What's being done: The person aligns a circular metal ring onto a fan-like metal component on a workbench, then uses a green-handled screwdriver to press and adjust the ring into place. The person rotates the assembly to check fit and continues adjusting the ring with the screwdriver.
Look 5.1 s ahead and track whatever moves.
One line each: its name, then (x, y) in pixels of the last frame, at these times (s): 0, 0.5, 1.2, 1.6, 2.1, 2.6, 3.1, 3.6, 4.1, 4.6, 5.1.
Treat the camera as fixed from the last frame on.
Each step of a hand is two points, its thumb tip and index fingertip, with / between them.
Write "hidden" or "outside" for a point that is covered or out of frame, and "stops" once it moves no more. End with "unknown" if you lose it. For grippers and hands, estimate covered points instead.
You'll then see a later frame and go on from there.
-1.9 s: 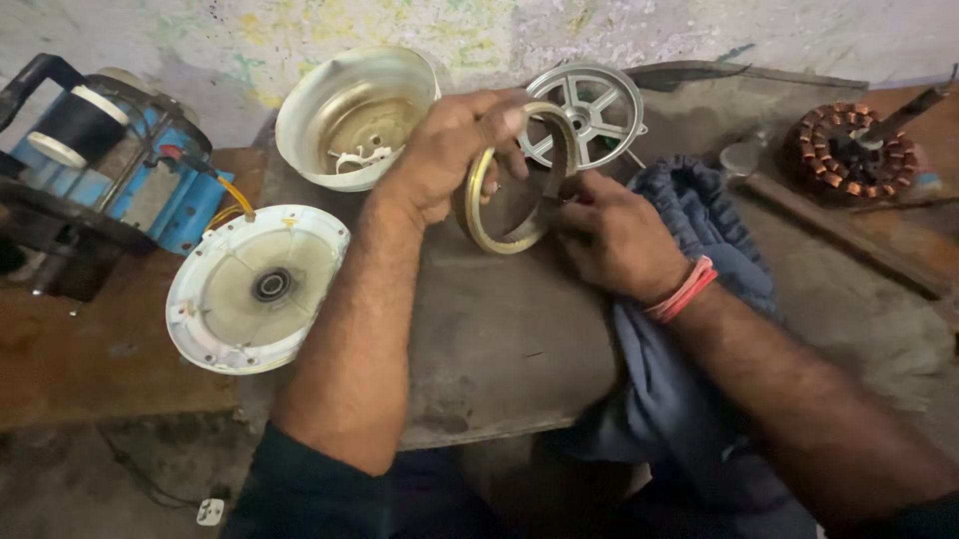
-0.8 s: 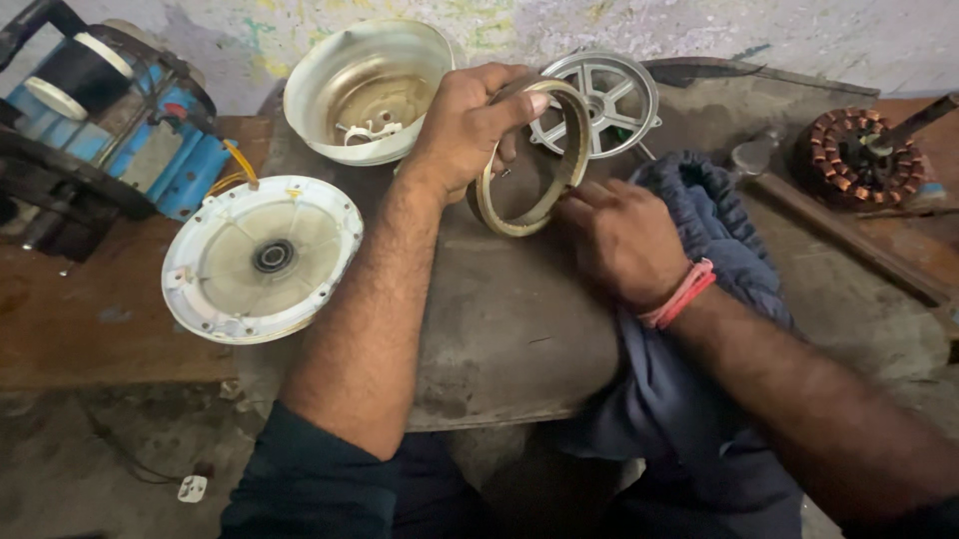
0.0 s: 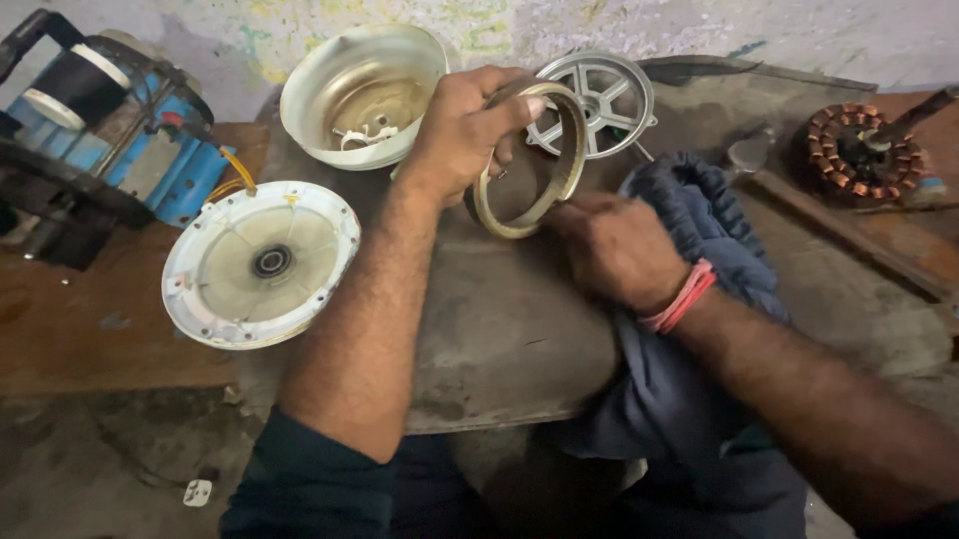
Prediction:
brass-coloured metal rotor ring: (529, 159) (529, 158) (531, 160) (533, 160) (539, 159) (538, 159) (543, 159) (550, 158) stops
left hand: (537, 103)/(538, 83) (541, 107)/(541, 87) (543, 111)/(546, 87) (546, 114)/(548, 86) (549, 116)/(550, 86) (552, 115)/(550, 83) (559, 121)/(554, 83) (561, 127)/(562, 89) stops
right hand: (568, 239)/(544, 220) (556, 244)/(537, 219) (538, 243)/(524, 229) (535, 244)/(528, 232) (563, 239)/(543, 221) (561, 231)/(543, 215) (553, 234)/(538, 222) (540, 239)/(528, 227) (537, 229)/(526, 222) (537, 228)/(531, 229) (547, 234)/(540, 220)

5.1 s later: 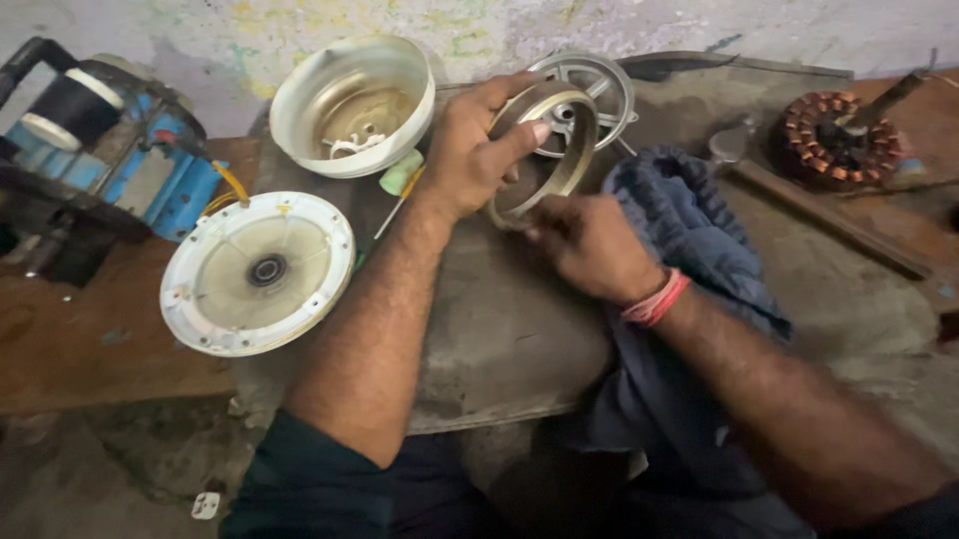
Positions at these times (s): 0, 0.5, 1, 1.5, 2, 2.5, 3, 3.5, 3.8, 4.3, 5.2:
brass-coloured metal rotor ring: (541, 156) (542, 155) (545, 153) (539, 157) (541, 158) (539, 155) (574, 173) (534, 152) (529, 154) (528, 153) (533, 147)
left hand: (544, 129)/(542, 82) (542, 134)/(541, 79) (542, 136)/(542, 85) (542, 137)/(539, 82) (544, 137)/(541, 81) (538, 137)/(536, 79) (618, 123)/(613, 98) (538, 129)/(528, 81) (531, 136)/(520, 90) (527, 145)/(518, 97) (524, 139)/(511, 98)
right hand: (536, 232)/(528, 218) (545, 228)/(532, 219) (558, 227)/(547, 216) (561, 216)/(550, 209) (563, 231)/(549, 207) (565, 215)/(553, 198) (569, 238)/(541, 209) (569, 221)/(551, 206) (529, 239)/(504, 220) (529, 232)/(504, 221) (551, 205)/(542, 190)

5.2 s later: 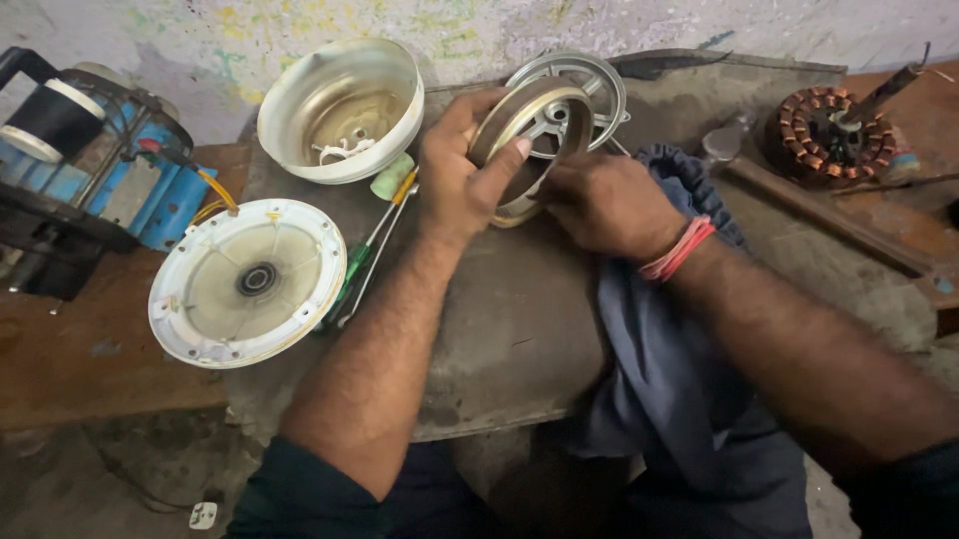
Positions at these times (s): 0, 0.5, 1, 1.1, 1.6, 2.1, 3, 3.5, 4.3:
left hand: (521, 143)/(507, 101) (508, 139)/(504, 109) (524, 142)/(515, 112) (525, 140)/(511, 111) (527, 147)/(519, 113) (530, 146)/(518, 118) (536, 153)/(529, 120) stops
right hand: (550, 210)/(540, 194) (570, 217)/(535, 191) (562, 209)/(536, 179) (550, 236)/(517, 209) (550, 236)/(519, 219) (545, 218)/(527, 209) (527, 235)/(522, 224) (526, 235)/(520, 225) (529, 238)/(516, 219)

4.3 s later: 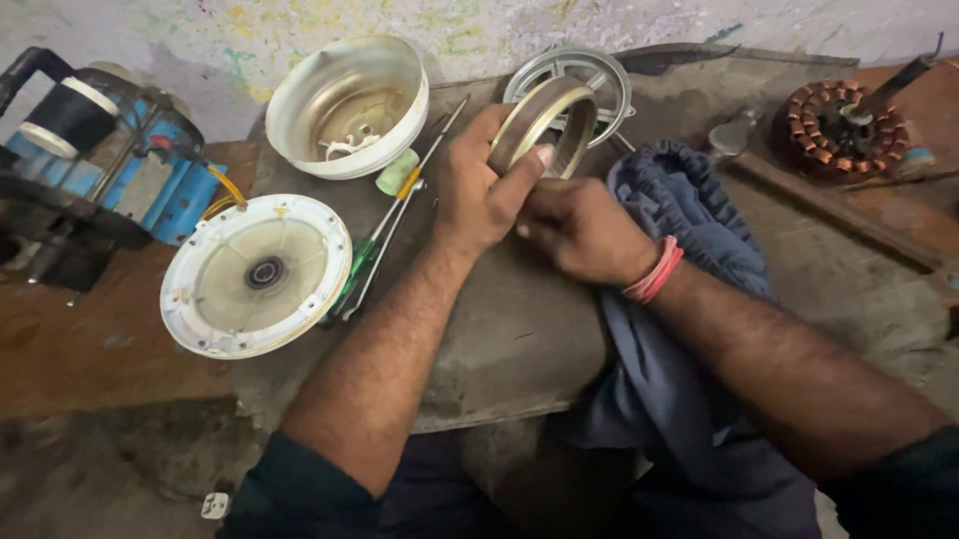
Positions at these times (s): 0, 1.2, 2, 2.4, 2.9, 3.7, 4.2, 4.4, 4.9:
brass-coloured metal rotor ring: (542, 144) (546, 146) (544, 148) (542, 146) (552, 177) (524, 157) (527, 151) (531, 153) (522, 163)
left hand: (541, 151)/(534, 115) (546, 155)/(537, 118) (539, 153)/(533, 122) (539, 153)/(529, 119) (580, 143)/(581, 94) (526, 141)/(515, 108) (532, 143)/(528, 119) (531, 145)/(526, 120) (514, 138)/(510, 135)
right hand: (531, 235)/(519, 216) (560, 203)/(543, 181) (533, 230)/(527, 220) (537, 228)/(528, 225) (542, 230)/(541, 225) (538, 241)/(505, 214) (537, 238)/(512, 221) (523, 242)/(515, 229) (602, 159)/(605, 152)

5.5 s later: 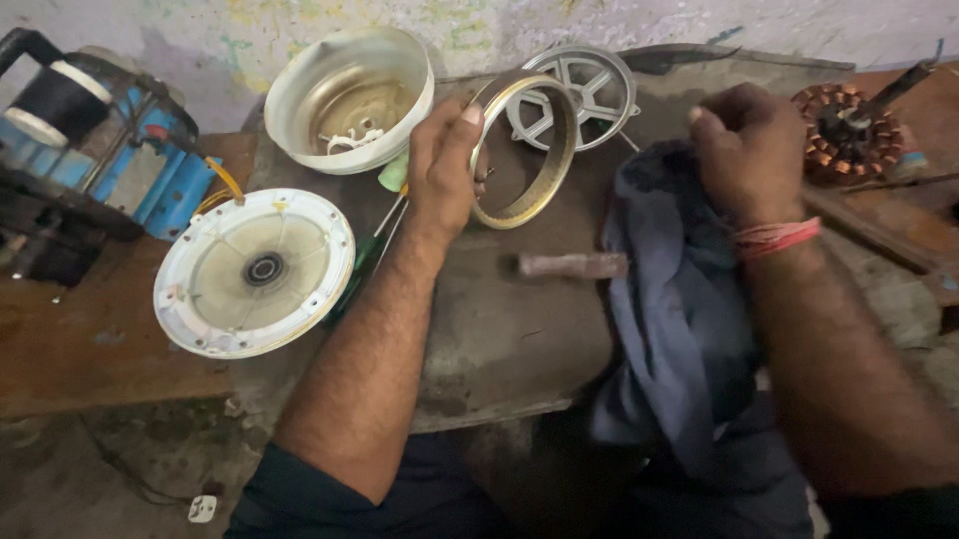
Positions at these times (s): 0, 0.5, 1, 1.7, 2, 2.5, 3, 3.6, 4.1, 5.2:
green-handled screwdriver: (622, 135) (622, 135) (622, 135) (613, 127) (681, 96) (756, 78) (682, 154) (630, 177) (619, 187) (625, 187)
left hand: (473, 110)/(489, 105) (471, 115)/(481, 105) (491, 122)/(507, 125) (487, 129)/(509, 133) (492, 129)/(511, 140) (491, 121)/(514, 132) (487, 116)/(506, 135) (510, 122)/(511, 130) (510, 120)/(513, 136) (514, 123)/(514, 150)
right hand: (698, 115)/(705, 114) (655, 158)/(654, 143) (660, 145)/(673, 130) (631, 144)/(636, 138) (684, 118)/(702, 109) (687, 101)/(691, 106) (698, 105)/(702, 65) (546, 182)/(545, 165) (531, 186)/(531, 179) (537, 191)/(527, 183)

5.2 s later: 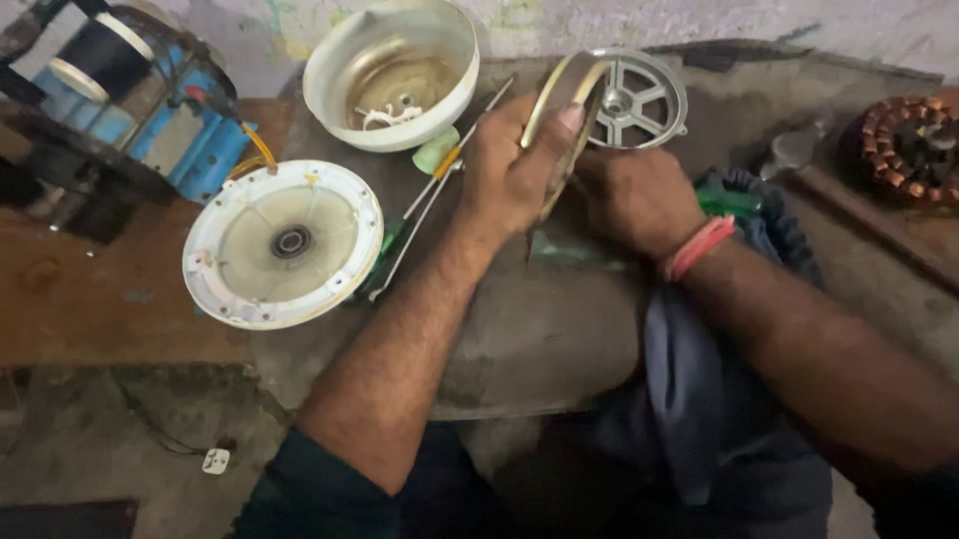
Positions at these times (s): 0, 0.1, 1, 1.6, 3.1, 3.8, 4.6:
green-handled screwdriver: (682, 195) (676, 196) (672, 203) (653, 218) (670, 194) (659, 204) (664, 192)
left hand: (572, 116)/(565, 144) (568, 114)/(567, 142) (564, 115)/(558, 145) (573, 123)/(562, 145) (567, 119)/(561, 149) (562, 116)/(565, 133) (548, 105)/(550, 120)
right hand: (581, 188)/(571, 178) (582, 190)/(574, 176) (577, 209)/(560, 188) (559, 232)/(543, 211) (576, 191)/(571, 179) (571, 203)/(571, 194) (570, 195)/(569, 183)

